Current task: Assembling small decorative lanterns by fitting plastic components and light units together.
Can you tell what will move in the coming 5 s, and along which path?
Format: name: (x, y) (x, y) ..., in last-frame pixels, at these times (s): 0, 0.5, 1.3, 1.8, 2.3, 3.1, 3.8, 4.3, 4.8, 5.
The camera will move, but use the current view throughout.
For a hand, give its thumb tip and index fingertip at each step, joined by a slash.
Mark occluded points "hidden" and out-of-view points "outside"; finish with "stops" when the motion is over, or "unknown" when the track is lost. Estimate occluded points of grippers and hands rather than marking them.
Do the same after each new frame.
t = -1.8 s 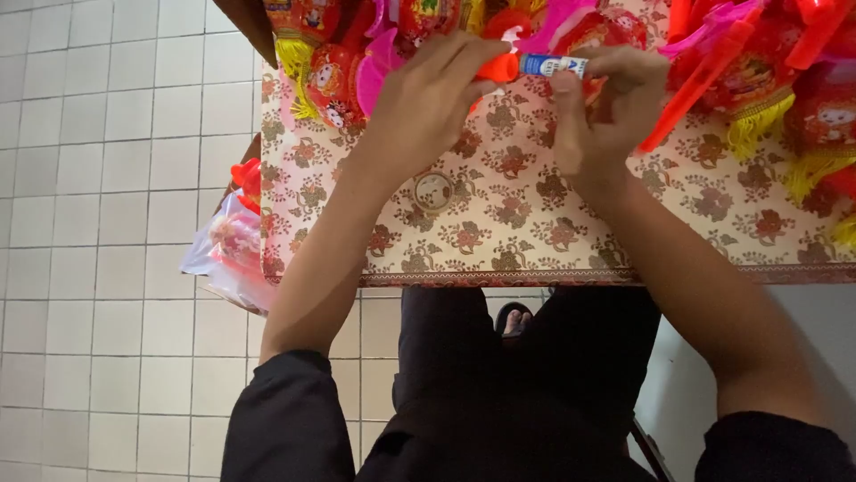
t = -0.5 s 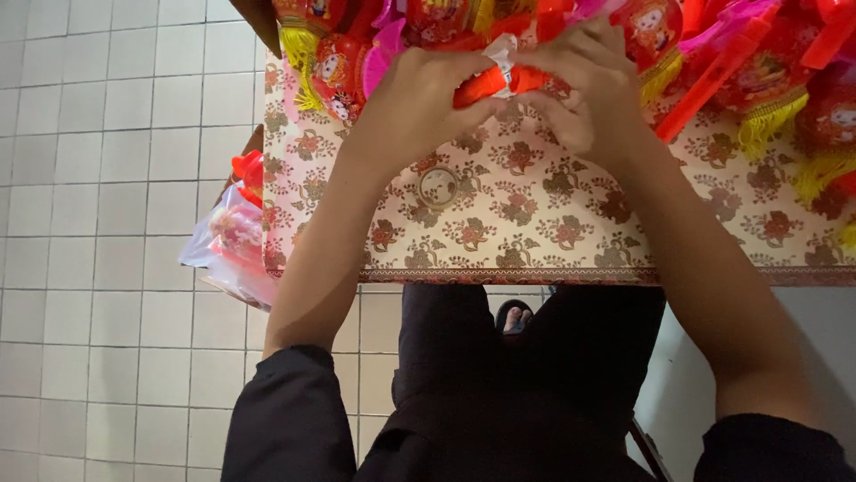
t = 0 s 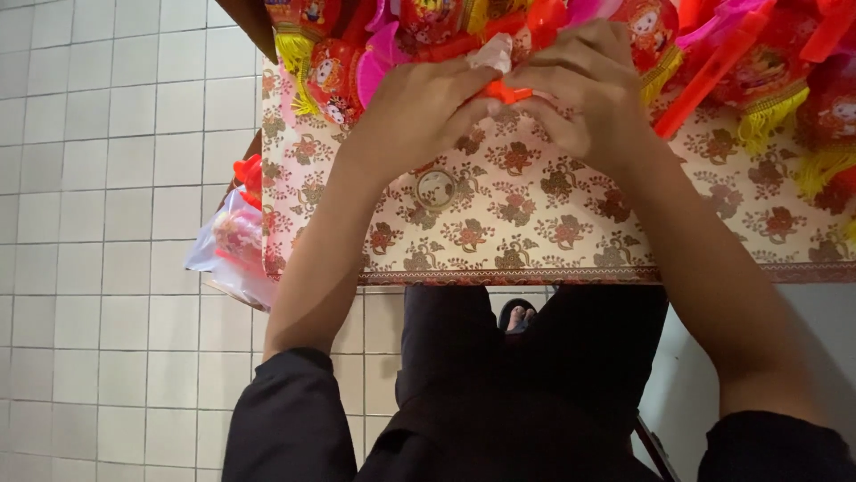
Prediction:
red lantern with pink canopy and yellow tassel: (645, 29) (645, 29) (645, 29) (645, 29) (645, 29) (645, 29) (645, 29) (610, 44) (654, 8) (633, 41)
red plastic handle tube: (491, 90) (500, 88) (483, 69) (488, 69) (499, 70) (508, 70) (507, 77) (500, 42) (469, 8) (474, 16)
red plastic handle cap: (519, 94) (532, 84) (537, 66) (536, 63) (541, 59) (542, 60) (539, 69) (531, 25) outside outside
left hand: (499, 103)/(493, 83) (490, 95)/(513, 63) (508, 82)/(486, 54) (498, 70)/(481, 69) (499, 71)/(498, 36) (498, 75)/(496, 81) (513, 95)/(514, 72) (500, 58)/(500, 13) (462, 34)/outside (456, 54)/(488, 21)
right hand: (510, 96)/(511, 77) (521, 95)/(517, 69) (533, 79)/(541, 47) (528, 74)/(543, 49) (541, 69)/(546, 43) (535, 70)/(542, 47) (536, 67)/(536, 53) (637, 41)/outside unknown

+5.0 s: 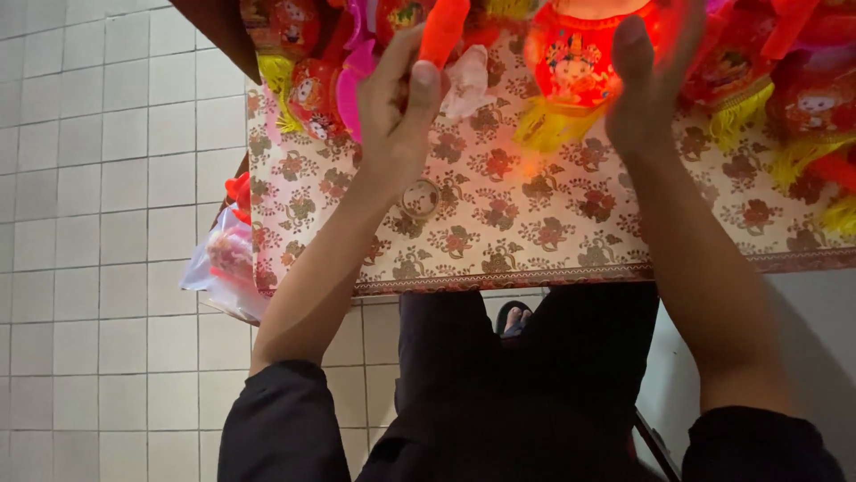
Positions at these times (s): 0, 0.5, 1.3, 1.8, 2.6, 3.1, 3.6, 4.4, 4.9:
red lantern with pink canopy and yellow tassel: (582, 56) (593, 71) (570, 76) (569, 76) (556, 39) (594, 24) stops
red plastic handle tube: (440, 36) (434, 31) (429, 25) (432, 26) (435, 55) (473, 88) (481, 100) (478, 88) (471, 87)
red plastic handle cap: (453, 5) outside outside (441, 0) (465, 33) (503, 79) (499, 101) (503, 85) (501, 85)
left hand: (424, 73)/(455, 40) (412, 64)/(450, 41) (417, 54)/(451, 32) (420, 53)/(452, 44) (449, 74)/(424, 35) (479, 91)/(470, 70) (456, 100)/(465, 96) (462, 91)/(472, 72) (477, 97)/(468, 66)
right hand: (629, 38)/outside (601, 113)/(668, 48) (623, 83)/outside (609, 99)/(621, 21) (526, 47)/outside (503, 76)/(490, 32) (487, 93)/(500, 88) (482, 76)/(496, 63) (486, 81)/(495, 62)

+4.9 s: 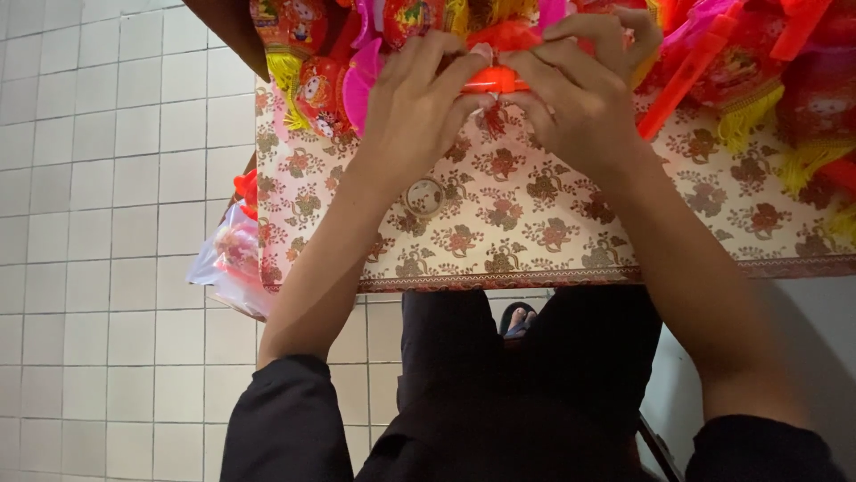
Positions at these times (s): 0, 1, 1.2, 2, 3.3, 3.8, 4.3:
red plastic handle tube: (481, 82) (476, 92) (480, 87) (463, 64) (426, 43) (415, 40) (399, 91)
red plastic handle cap: (512, 80) (508, 84) (510, 84) (509, 86) hidden hidden (535, 165)
blue and white battery: hidden hidden hidden (487, 57) (418, 195) stops
left hand: (488, 92)/(479, 61) (485, 105)/(484, 62) (499, 104)/(475, 81) (478, 76)/(476, 44) (438, 49)/(456, 16) (452, 84)/(475, 76) (342, 31)/(358, 16)
right hand: (497, 75)/(506, 57) (496, 61)/(503, 65) (501, 61)/(505, 63) (506, 88)/(500, 60) (450, 157)/(446, 136) (492, 95)/(471, 89) (517, 102)/(489, 77)

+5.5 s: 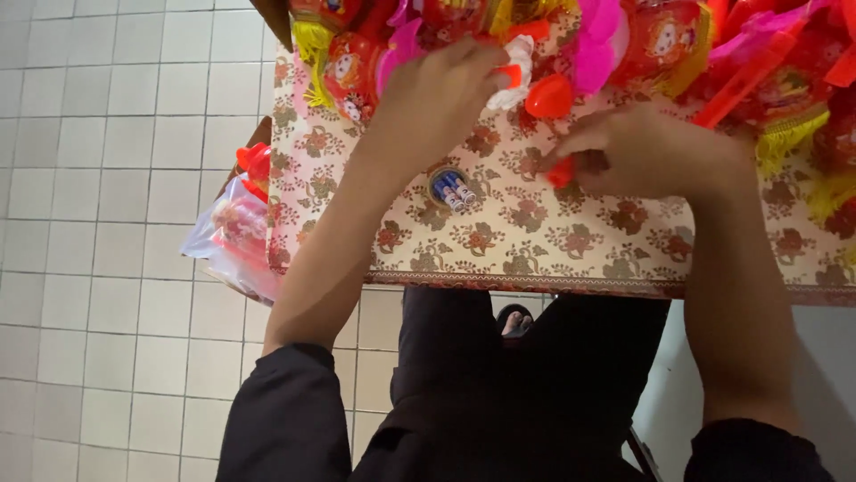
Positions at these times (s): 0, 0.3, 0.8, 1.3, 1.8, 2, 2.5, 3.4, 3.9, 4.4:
red lantern with pink canopy and yellow tassel: (658, 43) (658, 43) (658, 43) (658, 43) (658, 43) (658, 43) (658, 43) (658, 43) (647, 52) (612, 46)
red plastic handle tube: (506, 76) (529, 99) (542, 77) (532, 98) (538, 82) (528, 77) (535, 74) (569, 87) (497, 31) (477, 45)
red plastic handle cap: (560, 171) (549, 152) (586, 85) (558, 97) (573, 81) (582, 81) (589, 74) (613, 82) (522, 7) (470, 1)
left hand: (508, 73)/(504, 55) (516, 102)/(521, 84) (533, 80)/(532, 55) (534, 97)/(519, 94) (530, 76)/(510, 84) (547, 94)/(518, 60) (521, 73)/(531, 53) (569, 90)/(561, 87) (490, 47)/(503, 3) (552, 84)/outside
right hand: (589, 176)/(545, 171) (550, 164)/(543, 144) (572, 94)/(591, 66) (561, 98)/(562, 84) (580, 80)/(575, 61) (589, 81)/(581, 57) (596, 67)/(594, 49) (627, 96)/(618, 63) (629, 103)/outside (559, 95)/(626, 10)

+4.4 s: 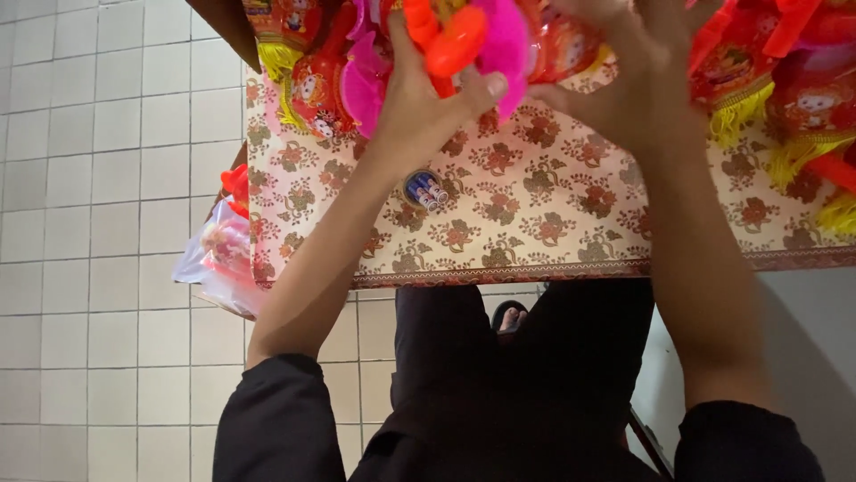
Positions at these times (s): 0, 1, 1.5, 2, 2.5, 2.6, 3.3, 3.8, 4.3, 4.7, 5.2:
red lantern with pink canopy and yellow tassel: (551, 40) (431, 19) (480, 32) (531, 70) (525, 58) (510, 59) (555, 54) (561, 47) (562, 40) (552, 35) (586, 50)
red plastic handle tube: (431, 51) (306, 24) (362, 23) (484, 80) (471, 76) (456, 66) (496, 140) (510, 140) (518, 142) (516, 137) (507, 123)
red plastic handle cap: (416, 11) hidden hidden (487, 66) (472, 62) (453, 45) hidden hidden hidden hidden hidden
crumpled white tissue: (464, 67) (456, 78) (506, 91) (570, 66) (564, 66) (541, 81) (605, 21) (623, 34) (620, 23) (616, 12) hidden
left hand: (503, 81)/(423, 1) (407, 27)/outside (450, 43)/outside (529, 142)/(490, 51) (527, 137)/(480, 43) (522, 126)/(474, 53) (518, 88)/(505, 71) (502, 90)/(507, 76) (504, 96)/(523, 86) (509, 96)/(530, 83) (547, 143)/(532, 107)
right hand: (514, 91)/(561, 6) (456, 127)/(437, 91) (494, 86)/(505, 73) (575, 52)/(561, 44) (555, 72)/(532, 4) (544, 79)/(520, 23) (601, 41)/(586, 59) (614, 49)/(599, 18) (636, 34)/(625, 57) (619, 11)/outside outside

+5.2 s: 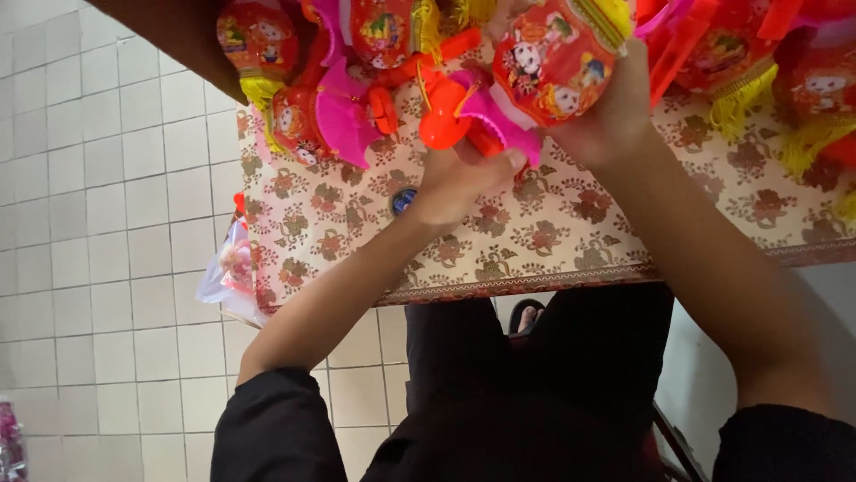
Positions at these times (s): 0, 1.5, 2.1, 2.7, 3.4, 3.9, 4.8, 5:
red lantern with pink canopy and yellow tassel: (552, 64) (489, 73) (486, 72) (477, 59) (497, 89) (456, 73) (472, 86) (469, 77)
red plastic handle tube: (484, 141) (454, 68) (474, 60) (401, 78) (399, 91) (377, 92) (376, 100) (369, 96)
red plastic handle cap: hidden hidden hidden (392, 62) (374, 44) (354, 47) (346, 55) (340, 51)
crumpled white tissue: hidden (530, 94) (517, 55) (512, 77) (566, 15) (523, 63) (538, 66) (542, 59)
left hand: (525, 159)/(509, 122) (488, 116)/(489, 72) (486, 134)/(491, 127) (473, 142)/(432, 64) (463, 102)/(424, 75) (429, 79)/(405, 53) (430, 89)/(397, 98) (422, 85)/(391, 96)
right hand: (598, 5)/outside (570, 106)/(497, 6) (526, 54)/(497, 16) (505, 87)/outside (579, 10)/outside (531, 58)/(512, 58) (511, 56)/(524, 48) (531, 49)/(538, 29)

